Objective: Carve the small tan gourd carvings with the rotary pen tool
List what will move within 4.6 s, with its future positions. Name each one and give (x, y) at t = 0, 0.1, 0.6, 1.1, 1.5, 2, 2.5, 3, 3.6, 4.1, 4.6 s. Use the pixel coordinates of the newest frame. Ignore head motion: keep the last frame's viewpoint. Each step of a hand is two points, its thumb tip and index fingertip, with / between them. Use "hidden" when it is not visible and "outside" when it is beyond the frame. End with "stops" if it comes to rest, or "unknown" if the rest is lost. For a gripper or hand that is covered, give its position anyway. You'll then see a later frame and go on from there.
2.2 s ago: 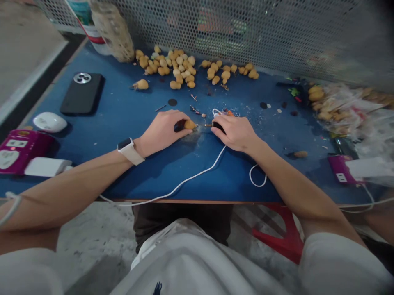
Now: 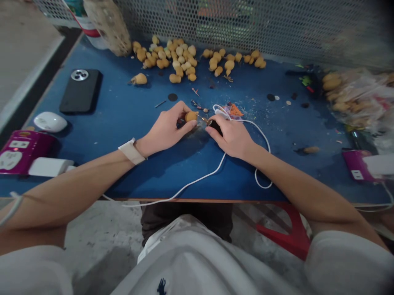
left hand: (193, 122)/(188, 118) (193, 123)/(188, 118) (192, 124)/(187, 119) (195, 123)/(188, 118) (201, 117)/(191, 124) (200, 114)/(191, 122) stops

